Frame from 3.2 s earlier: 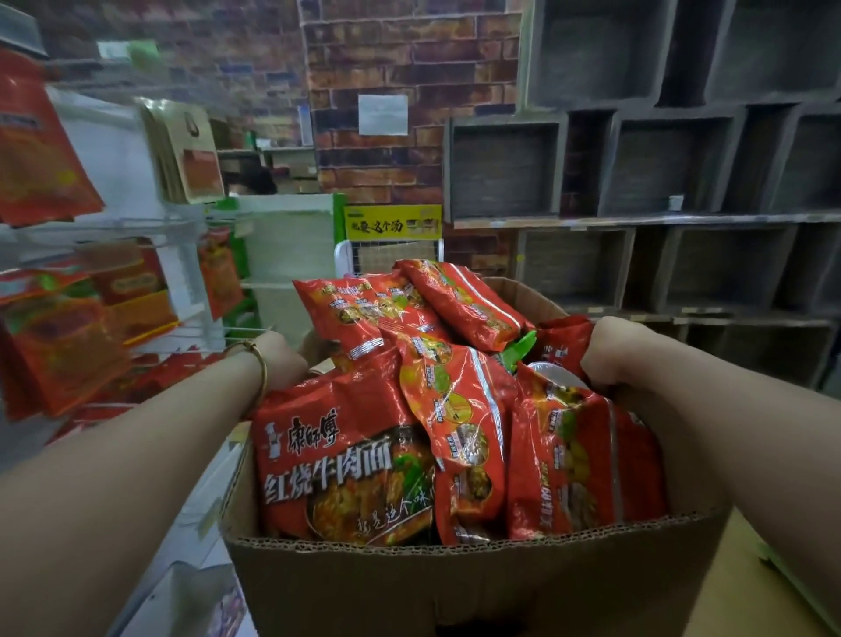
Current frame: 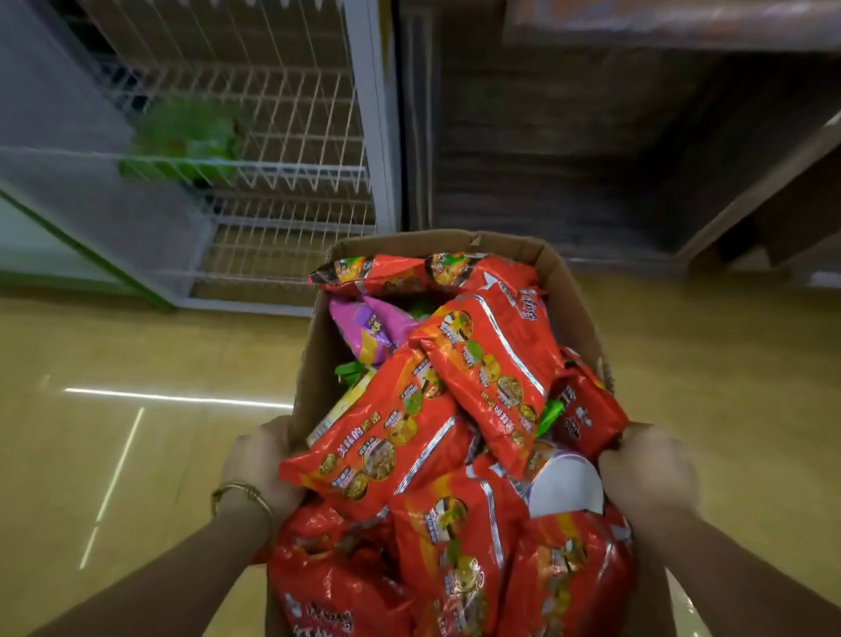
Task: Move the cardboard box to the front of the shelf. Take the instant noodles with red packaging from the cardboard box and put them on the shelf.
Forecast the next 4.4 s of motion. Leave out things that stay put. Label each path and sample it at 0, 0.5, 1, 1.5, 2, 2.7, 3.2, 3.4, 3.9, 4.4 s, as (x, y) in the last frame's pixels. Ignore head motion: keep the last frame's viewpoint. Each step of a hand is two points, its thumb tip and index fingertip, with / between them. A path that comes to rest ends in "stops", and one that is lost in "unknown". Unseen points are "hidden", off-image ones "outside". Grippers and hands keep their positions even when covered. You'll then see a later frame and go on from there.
brown cardboard box: (463, 460) (465, 455) (460, 442) stops
red instant noodle packet: (384, 437) (404, 448) (409, 436) (412, 433) (418, 434) (402, 432) (406, 419) (432, 413) (456, 413) (422, 428)
red instant noodle packet: (491, 368) (475, 398) (469, 393) (468, 398) stops
right hand: (612, 460)/(612, 465) (565, 464)/(560, 468) (552, 450)/(548, 449) (537, 448)/(546, 447) (504, 449)/(508, 438) (454, 426)/(493, 384) (378, 473)/(410, 399) (430, 436)/(459, 396) (474, 402)/(484, 390) (463, 410)/(463, 418)

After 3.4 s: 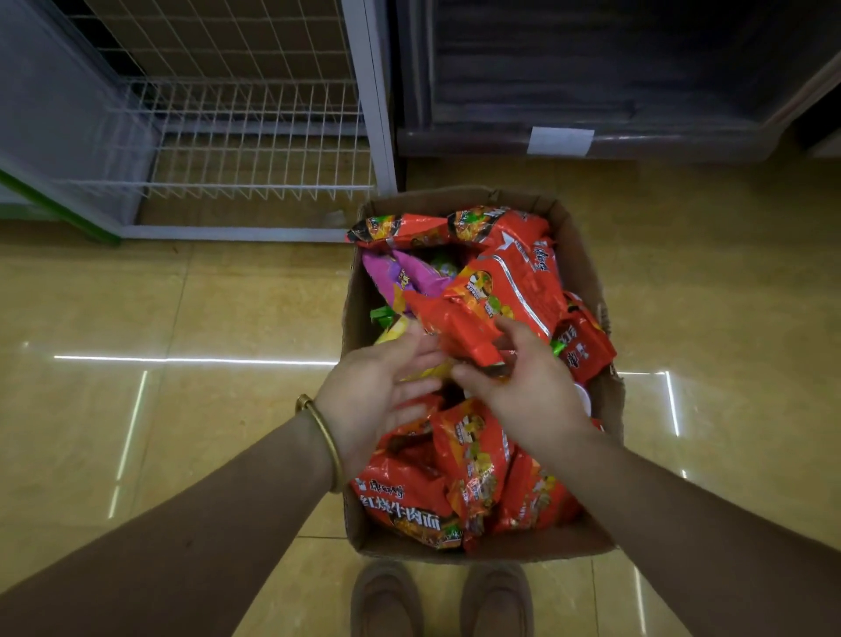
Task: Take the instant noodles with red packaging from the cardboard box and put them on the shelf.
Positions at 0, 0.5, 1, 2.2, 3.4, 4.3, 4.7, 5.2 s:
red instant noodle packet: (449, 335) (485, 333) (435, 358) (382, 360) (388, 360) (388, 356) (394, 357) (400, 264)
red instant noodle packet: (513, 289) (513, 289) (513, 289) (531, 321) (553, 359) (550, 352) (560, 346) (675, 211)
left hand: (422, 322)/(443, 340) (417, 348)/(387, 346) (429, 390)/(414, 354) (381, 374)/(361, 348) (387, 385)/(370, 361) (386, 378)/(377, 359) (394, 379)/(385, 354) (401, 281)/(379, 265)
right hand: (448, 368)/(487, 311) (515, 313)/(523, 302) (494, 330)/(493, 343) (535, 322)/(535, 313) (537, 394)/(552, 372) (550, 333)/(550, 332) (534, 375)/(553, 351) (636, 301)/(614, 271)

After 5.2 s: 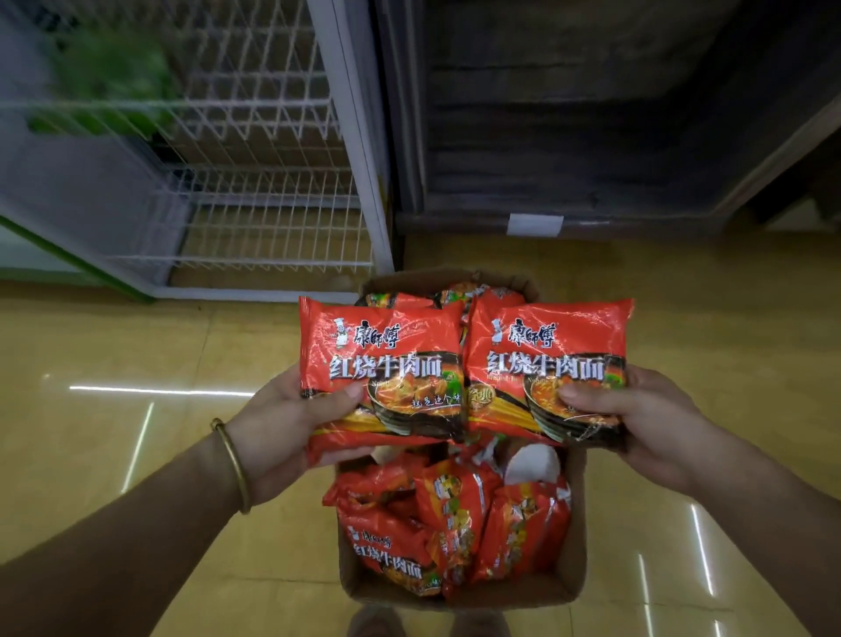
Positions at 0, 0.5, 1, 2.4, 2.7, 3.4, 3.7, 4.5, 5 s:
red instant noodle packet: (382, 374) outside hidden hidden hidden hidden hidden hidden outside

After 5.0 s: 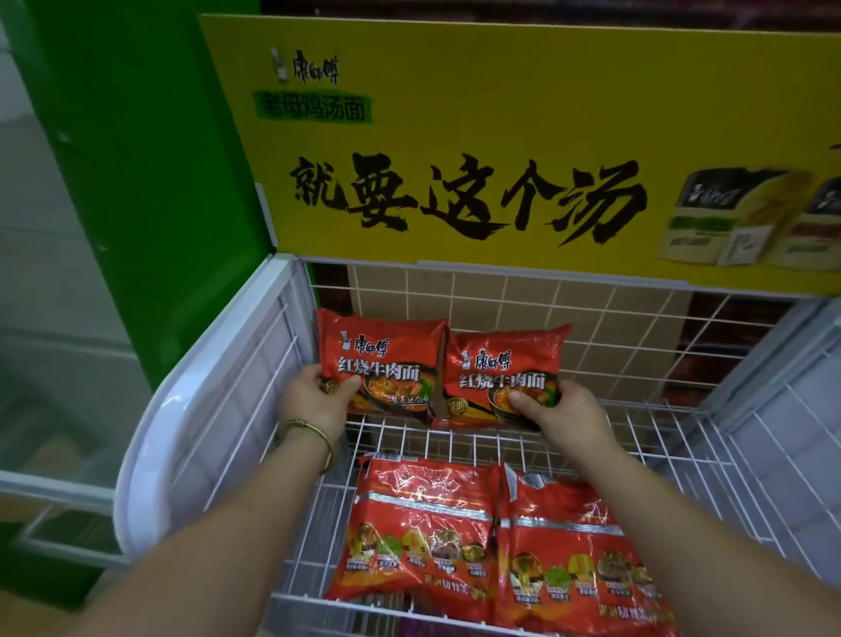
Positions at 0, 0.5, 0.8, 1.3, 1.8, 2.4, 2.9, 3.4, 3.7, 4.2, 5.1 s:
red instant noodle packet: (578, 557) (578, 557) (578, 557) (578, 557) (578, 557) (570, 548) (585, 473) (585, 425) (585, 420) (620, 392) (610, 386)
left hand: (361, 373)/(344, 370) (349, 369)/(331, 378) (347, 371)/(330, 382) (343, 386)/(322, 390) (511, 479)/(498, 472) (521, 489)/(506, 492) (543, 446)/(540, 452) (533, 444)/(524, 403) (537, 427)/(530, 417) (572, 392)/(554, 375) (561, 403)/(557, 380)
right hand: (506, 393)/(532, 397) (516, 386)/(529, 396) (515, 384)/(524, 394) (503, 397)/(522, 407) (566, 433)/(583, 442) (613, 530)/(619, 528) (632, 459)/(632, 450) (651, 441)/(639, 418) (619, 453)/(632, 422) (653, 406)/(659, 398) (642, 392)/(649, 392)

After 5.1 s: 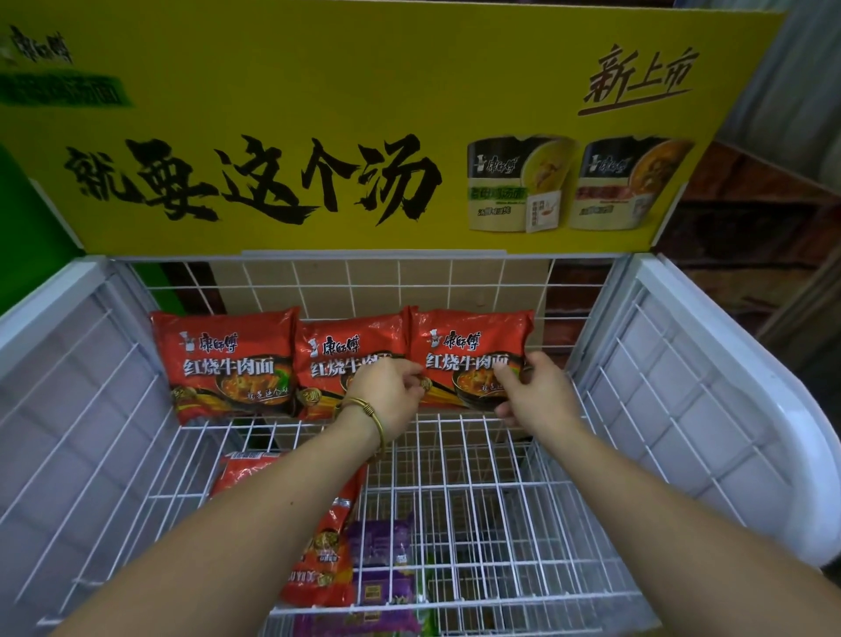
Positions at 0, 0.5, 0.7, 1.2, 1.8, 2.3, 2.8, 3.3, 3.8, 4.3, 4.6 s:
red instant noodle packet: (309, 532) (309, 532) (309, 532) (293, 505) (301, 504) (305, 499) (315, 460) (317, 441) (271, 407) (243, 386) (241, 386)
left hand: (419, 380)/(420, 359) (384, 376)/(389, 374) (331, 388)/(337, 387) (229, 449)/(235, 441) (220, 499)/(208, 495) (221, 487)/(224, 488) (208, 511)/(231, 467) (240, 469)/(235, 445) (193, 416)/(179, 425) (157, 402)/(158, 397) (158, 439)/(157, 398)
right hand: (496, 361)/(507, 360) (495, 373)/(511, 387) (450, 402)/(460, 415) (342, 481)/(347, 468) (312, 503)/(324, 511) (338, 496)/(320, 490) (353, 504)/(336, 454) (318, 467)/(336, 432) (283, 422)/(310, 408) (258, 395)/(276, 393) (250, 396)/(271, 394)

